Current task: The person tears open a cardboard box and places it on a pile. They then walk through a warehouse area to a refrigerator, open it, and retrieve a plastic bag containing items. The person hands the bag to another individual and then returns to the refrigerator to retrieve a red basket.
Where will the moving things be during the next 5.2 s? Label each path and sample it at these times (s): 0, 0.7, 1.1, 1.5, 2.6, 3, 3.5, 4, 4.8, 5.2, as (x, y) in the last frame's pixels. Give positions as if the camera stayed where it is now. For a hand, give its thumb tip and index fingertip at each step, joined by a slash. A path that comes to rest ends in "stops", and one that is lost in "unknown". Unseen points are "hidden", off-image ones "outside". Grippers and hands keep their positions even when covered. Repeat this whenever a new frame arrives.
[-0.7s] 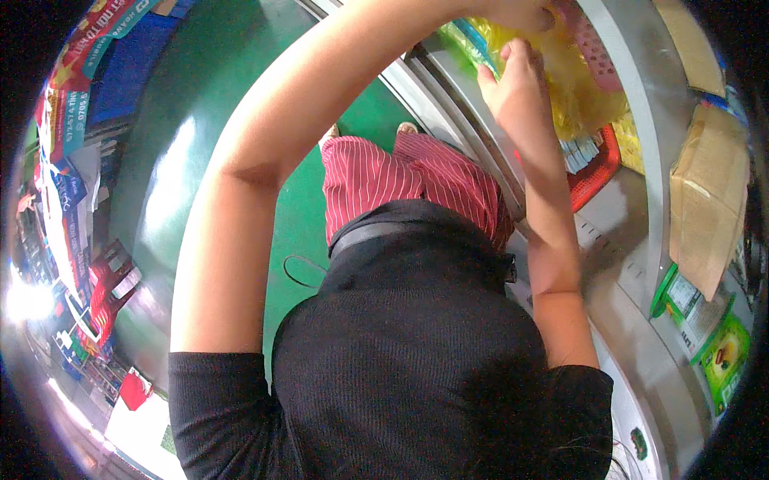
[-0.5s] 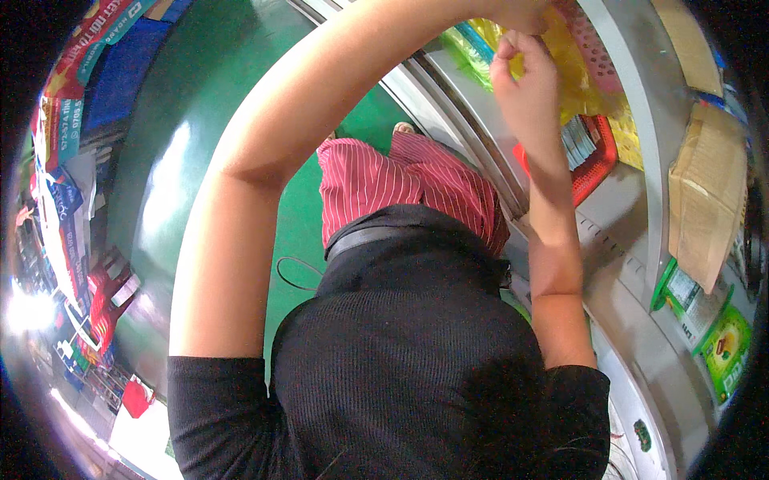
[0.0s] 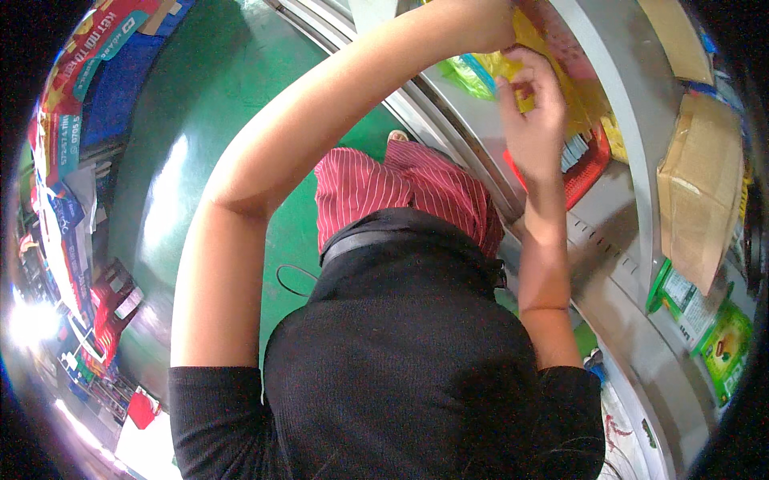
yellow plastic bag: (555, 70) (521, 69) (502, 64) (494, 68) (500, 70) (482, 76) (495, 67) (510, 73) (515, 77) (521, 78)
left hand: (493, 29)/outside outside (501, 1)/outside (517, 28)/(522, 4) (514, 8)/outside (513, 11)/outside outside outside outside outside
right hand: (499, 82)/(506, 60) (537, 130)/(557, 89) (503, 104)/(509, 84) (493, 90)/(505, 64) (517, 94)/(523, 73) (444, 80)/(468, 41) (499, 94)/(529, 55) (544, 128)/(562, 112) (568, 85)/(553, 73) (592, 65)/(601, 55)

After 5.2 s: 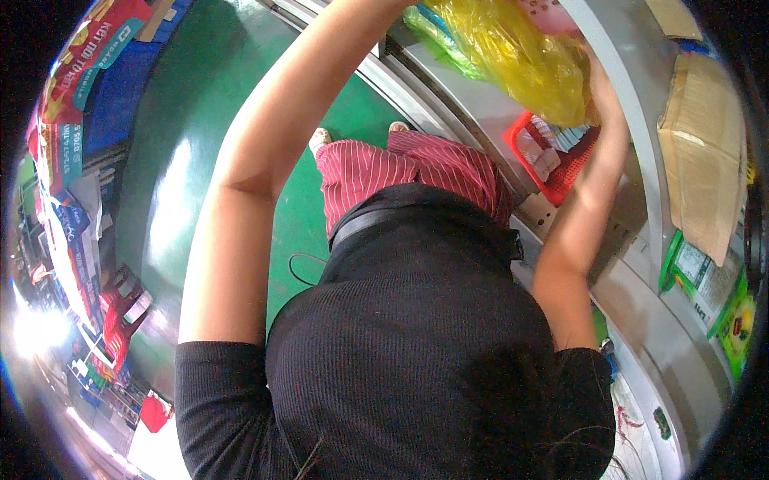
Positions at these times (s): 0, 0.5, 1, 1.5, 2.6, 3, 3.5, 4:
yellow plastic bag: (519, 58) (517, 53) (522, 54) (522, 52) (501, 65) stops
left hand: outside outside outside outside (327, 22)/outside outside (518, 118)/(523, 49) (552, 267)/(593, 236)
right hand: (591, 46)/(600, 37) (572, 27)/(582, 21) (576, 31)/(585, 24) (577, 38)/(586, 32) (587, 122)/(594, 117) (528, 199)/(545, 188) (627, 317)/(638, 366) (620, 322)/(631, 362)

